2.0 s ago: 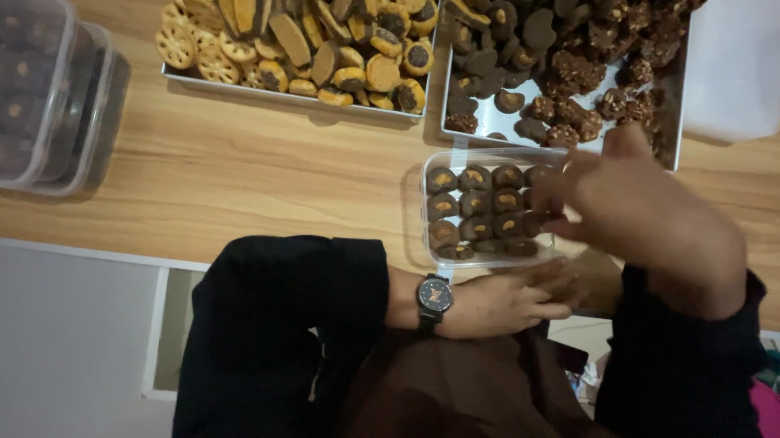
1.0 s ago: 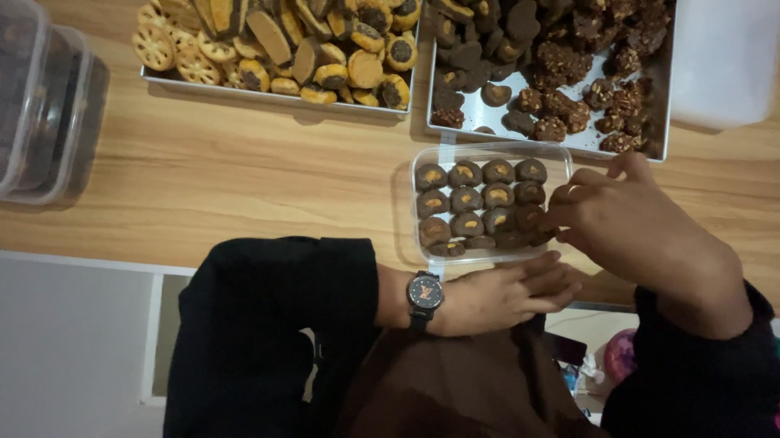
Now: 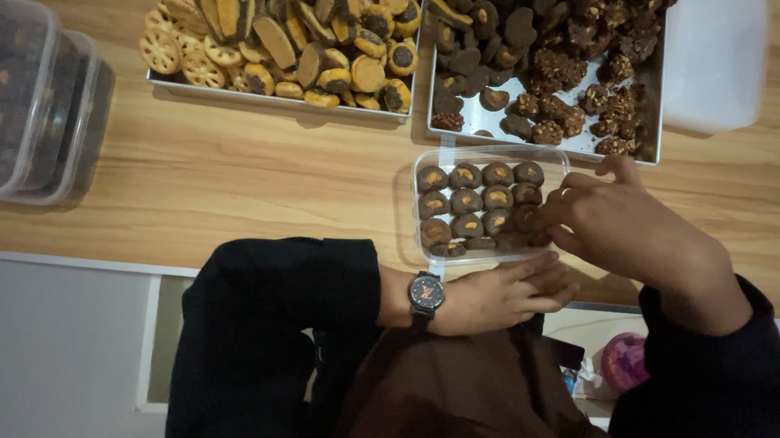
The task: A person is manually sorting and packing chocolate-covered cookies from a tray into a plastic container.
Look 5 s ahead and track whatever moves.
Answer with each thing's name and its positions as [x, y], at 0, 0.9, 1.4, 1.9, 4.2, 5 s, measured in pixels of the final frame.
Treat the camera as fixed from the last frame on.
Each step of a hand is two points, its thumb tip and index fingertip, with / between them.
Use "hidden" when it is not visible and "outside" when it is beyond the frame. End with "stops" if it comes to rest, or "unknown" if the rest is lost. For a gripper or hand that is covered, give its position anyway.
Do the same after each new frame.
right hand: [548, 231]/[542, 238] [563, 234]/[547, 221] [524, 251]/[513, 244] [517, 252]/[485, 229] outside outside

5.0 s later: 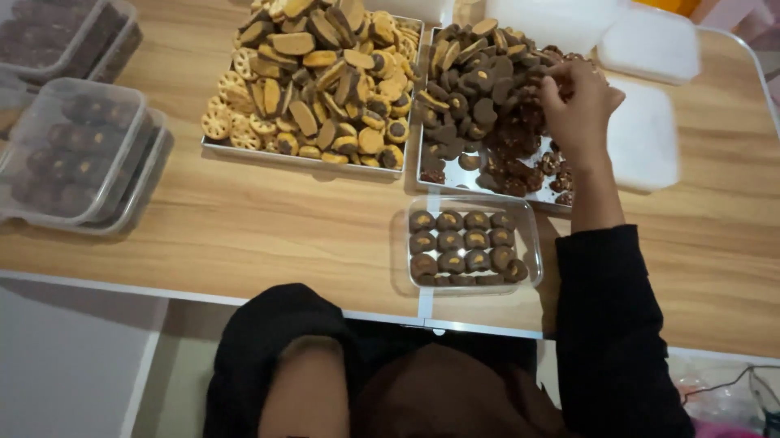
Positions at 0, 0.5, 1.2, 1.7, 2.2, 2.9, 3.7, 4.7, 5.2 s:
round chocolate cashew cookie: [548, 83] [434, 197] [428, 214] [422, 209] [421, 205] [430, 209] stops
round chocolate cashew cookie: [469, 161] [469, 161] [469, 161] [469, 161] [469, 161] [469, 161] [484, 154] [437, 230] [436, 234]
right hand: [545, 79]/[542, 84] [447, 198]/[440, 186] [434, 226]/[433, 213] [433, 225]/[444, 215] [432, 221]/[444, 212] [488, 164]/[493, 143] [481, 167]/[495, 155] [450, 248]/[444, 238] [435, 259]/[458, 230]

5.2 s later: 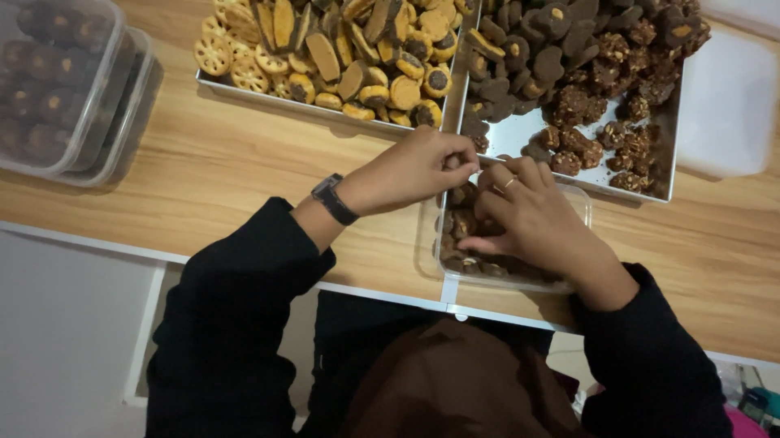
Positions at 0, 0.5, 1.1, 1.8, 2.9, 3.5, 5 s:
round chocolate cashew cookie: hidden hidden hidden hidden [505, 139] [517, 140] [487, 192]
right hand: [457, 246]/[487, 215] [476, 226]/[482, 202] [468, 227]/[467, 198] [538, 136]/[530, 118] [504, 152]/[508, 148] [526, 134]/[541, 142] [486, 205]/[486, 179]

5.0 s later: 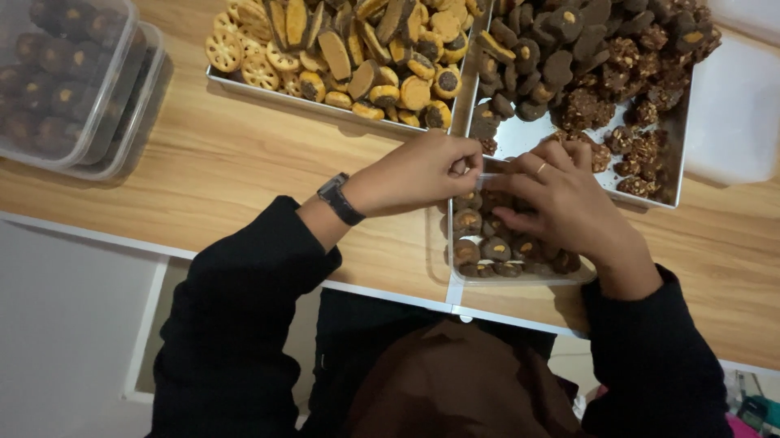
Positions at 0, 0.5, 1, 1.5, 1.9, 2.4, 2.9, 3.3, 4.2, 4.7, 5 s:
round chocolate cashew cookie: hidden hidden hidden hidden hidden hidden hidden [559, 118] [495, 227] stops
right hand: [494, 208]/[495, 181] [495, 207]/[514, 188] [489, 210]/[486, 191] [488, 209]/[490, 190] [490, 208]/[490, 191] [561, 121]/[558, 98] [547, 120]/[552, 84] [562, 122]/[554, 110] [501, 228]/[502, 224] [499, 248]/[510, 229] [497, 246]/[504, 217]

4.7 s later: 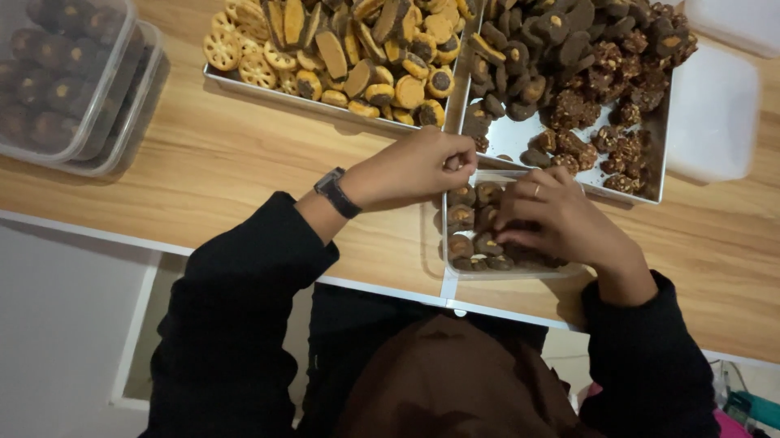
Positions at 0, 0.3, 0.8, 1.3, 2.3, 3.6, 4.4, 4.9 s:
clear plastic container: [514, 223] [514, 223] [514, 223] [514, 223] [514, 223] [510, 240] stops
round chocolate cashew cookie: [490, 220] [488, 218] [489, 241] stops
round chocolate cashew cookie: hidden hidden hidden hidden [508, 112] [537, 212] [513, 212] [512, 211]
left hand: [469, 172]/[464, 175] [469, 171]/[462, 175] [468, 170]/[464, 175] [469, 170]/[464, 174] [467, 174]/[461, 174] [459, 200]/[481, 196] stops
right hand: [494, 240]/[504, 221] [491, 239]/[498, 210] [492, 237]/[512, 210] [491, 233]/[502, 209] [500, 128]/[510, 107] [531, 204]/[537, 197] [513, 218]/[522, 196] [517, 221]/[522, 196]

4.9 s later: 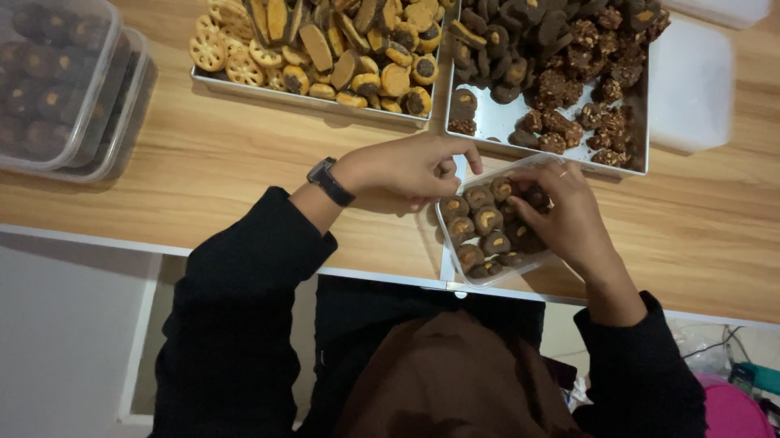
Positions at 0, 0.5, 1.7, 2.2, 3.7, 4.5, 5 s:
round chocolate cashew cookie: hidden hidden [514, 79] [541, 96] [522, 175] stops
right hand: [510, 201]/[513, 176] [508, 202]/[511, 178] [510, 89]/[533, 69] [541, 104]/[533, 89] [524, 189]/[535, 169] [557, 140]/[558, 132] [500, 106]/[520, 85]

